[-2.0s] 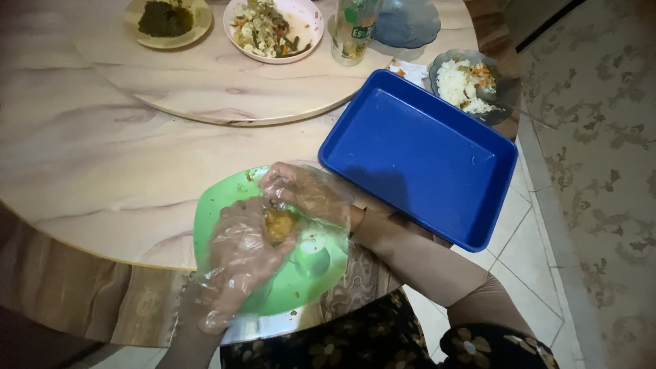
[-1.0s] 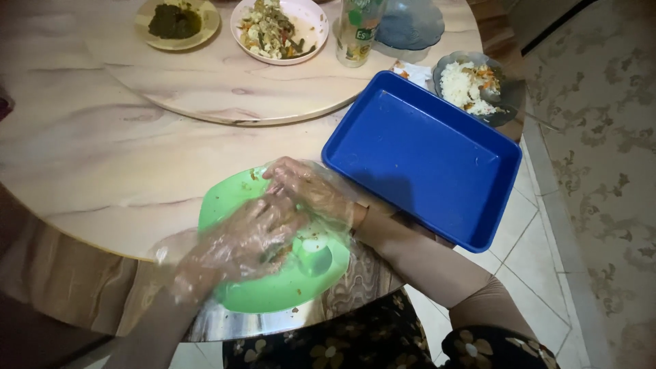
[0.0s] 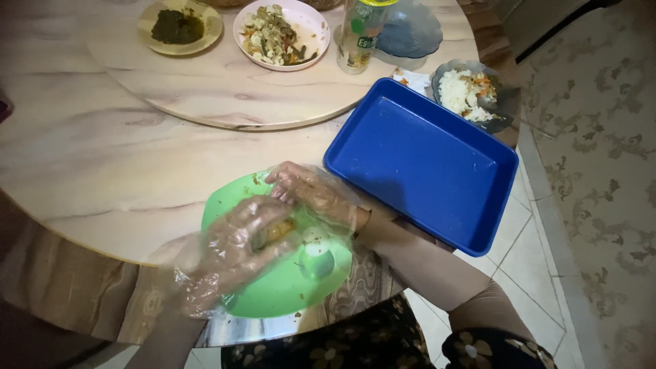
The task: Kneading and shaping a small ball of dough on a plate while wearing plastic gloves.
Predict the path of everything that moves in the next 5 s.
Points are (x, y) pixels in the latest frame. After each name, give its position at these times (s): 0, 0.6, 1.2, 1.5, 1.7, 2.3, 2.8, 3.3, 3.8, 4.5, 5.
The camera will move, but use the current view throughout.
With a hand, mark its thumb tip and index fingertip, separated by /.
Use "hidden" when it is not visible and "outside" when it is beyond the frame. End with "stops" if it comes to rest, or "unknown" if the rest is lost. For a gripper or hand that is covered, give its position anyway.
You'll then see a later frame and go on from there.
yellow-brown dough ball: (274, 233) (287, 225) (286, 232) (265, 232) (267, 238) (292, 242) (289, 237) (264, 254) (264, 242) (255, 252) (253, 249)
left hand: (297, 245)/(292, 216) (282, 239)/(274, 234) (287, 233)/(288, 218) (287, 236)/(275, 205) (279, 242)/(275, 203) (296, 234)/(290, 211) (316, 253)/(294, 211) (282, 177)/(276, 165) (250, 169)/(266, 182) (195, 159)/(247, 162) (200, 165)/(248, 163)
right hand: (282, 178)/(263, 183) (277, 174)/(267, 180) (280, 174)/(267, 183) (281, 177)/(268, 184) (281, 182)/(263, 188) (273, 177)/(260, 184) (273, 206)/(272, 171) (263, 267)/(234, 224) (252, 255)/(238, 234) (257, 200)/(236, 213) (261, 243)/(236, 239)

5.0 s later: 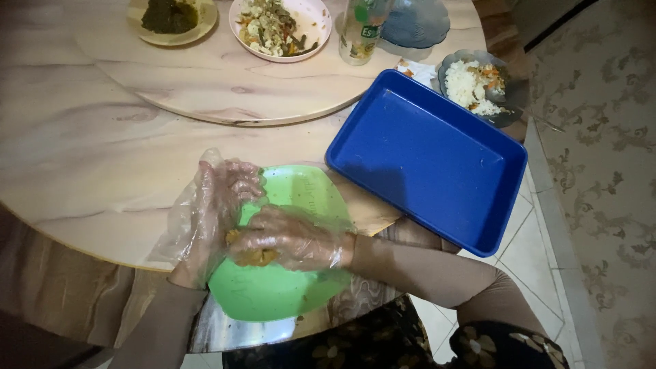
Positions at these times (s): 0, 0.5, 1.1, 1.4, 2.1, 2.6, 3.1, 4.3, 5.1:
yellow-brown dough ball: (253, 252) (259, 248) (254, 263) (252, 244) (252, 277) (280, 232) (279, 252) (265, 252) (292, 246)
green plastic plate: (281, 243) (281, 243) (281, 242) (281, 246) (280, 242) (282, 244) (282, 242) (281, 243) (303, 236)
left hand: (196, 165)/(246, 161) (202, 155)/(252, 162) (217, 159)/(253, 163) (204, 158)/(250, 165) (204, 157)/(249, 158) (200, 159)/(250, 164) (202, 159)/(250, 164) (221, 159)/(229, 177) (245, 176)/(237, 175)
right hand: (261, 245)/(235, 242) (259, 275)/(233, 215) (254, 252)/(238, 242) (257, 266)/(248, 237) (245, 299)/(235, 265) (257, 249)/(256, 233) (265, 263)/(240, 235) (251, 257)/(245, 245) (281, 280)/(262, 243)

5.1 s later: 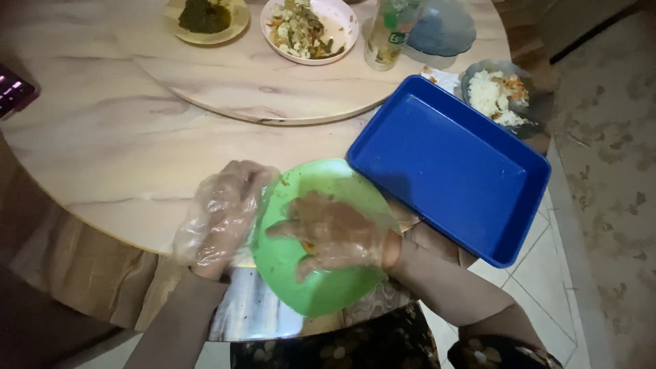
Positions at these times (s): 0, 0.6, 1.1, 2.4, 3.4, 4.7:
yellow-brown dough ball: (309, 245) (300, 228) (294, 258) (285, 257) (294, 260) (291, 265)
green plastic plate: (321, 236) (314, 237) (299, 244) stops
left hand: (269, 173)/(261, 172) (269, 201)/(274, 183) (255, 196)/(259, 174) (254, 196)/(259, 176) (255, 196)/(260, 176) (258, 198)/(258, 182)
right hand: (297, 277)/(280, 240) (289, 254)/(280, 231) (278, 282)/(270, 255) (271, 260)/(277, 251) (273, 287)/(277, 252) (280, 283)/(267, 257)

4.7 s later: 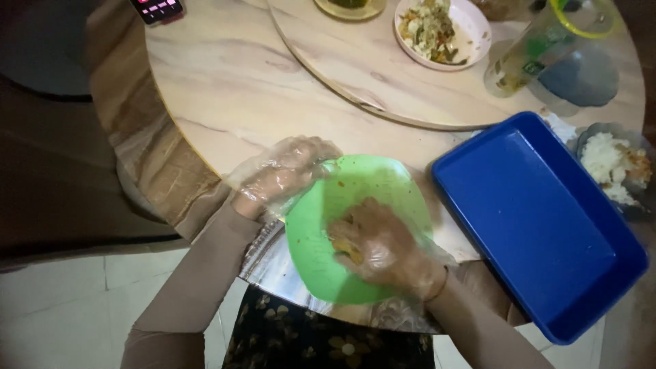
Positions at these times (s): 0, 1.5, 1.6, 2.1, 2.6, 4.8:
yellow-brown dough ball: (346, 246) (348, 226) (357, 217) (355, 225) (351, 237) (351, 242)
green plastic plate: (357, 229) (339, 228) (339, 228) (339, 214) (340, 230) (349, 236)
left hand: (336, 173)/(340, 158) (330, 158)/(347, 155) (330, 159)/(346, 155) (310, 144)/(315, 154) (330, 156)/(343, 154) (337, 254)/(347, 216)
right hand: (330, 257)/(328, 228) (333, 233)/(325, 215) (338, 237)/(336, 208) (336, 245)/(338, 212) (334, 239)/(339, 232) (342, 248)/(340, 217)

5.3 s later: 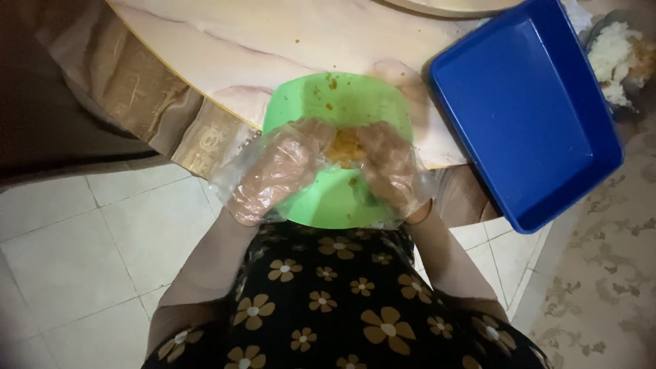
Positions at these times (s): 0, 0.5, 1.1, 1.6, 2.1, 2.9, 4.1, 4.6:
yellow-brown dough ball: (345, 148) (345, 158) (349, 152) (359, 153) (353, 156) (366, 160) (358, 153) (359, 151)
left hand: (290, 126)/(316, 128) (323, 178)/(347, 186) (346, 182)/(350, 161) (355, 179)/(344, 133) (360, 154)/(373, 152) (347, 166)/(352, 150) (348, 186)/(352, 128) (337, 172)/(363, 151)
right hand: (386, 160)/(372, 144) (502, 157)/(448, 122) (368, 178)/(372, 141) (364, 184)/(368, 111) (362, 130)/(362, 137) (368, 174)/(362, 145) (366, 173)/(370, 134) (366, 171)/(363, 131)

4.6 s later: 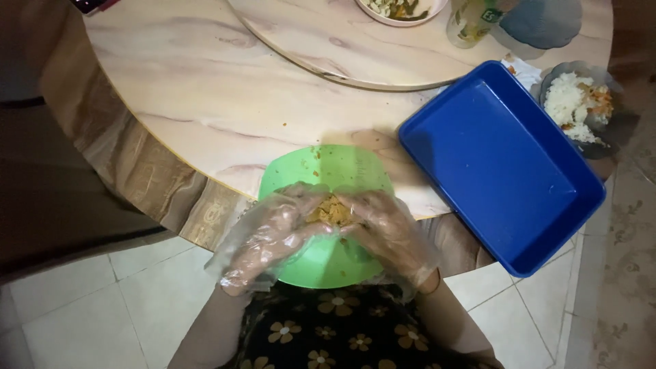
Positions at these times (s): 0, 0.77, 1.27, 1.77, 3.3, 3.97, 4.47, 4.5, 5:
left hand: (309, 234)/(333, 212) (314, 243)/(313, 238) (247, 300)/(310, 251) (329, 232)/(300, 235) (258, 231)/(300, 209) (263, 291)/(265, 243) (328, 226)/(323, 211) (322, 231)/(323, 213) (299, 240)/(329, 206)
right hand: (340, 229)/(334, 194) (352, 234)/(348, 204) (342, 257)/(332, 252) (325, 228)/(322, 184) (346, 209)/(340, 193) (327, 224)/(318, 194) (337, 219)/(339, 192) (342, 225)/(336, 188) (336, 231)/(315, 189)

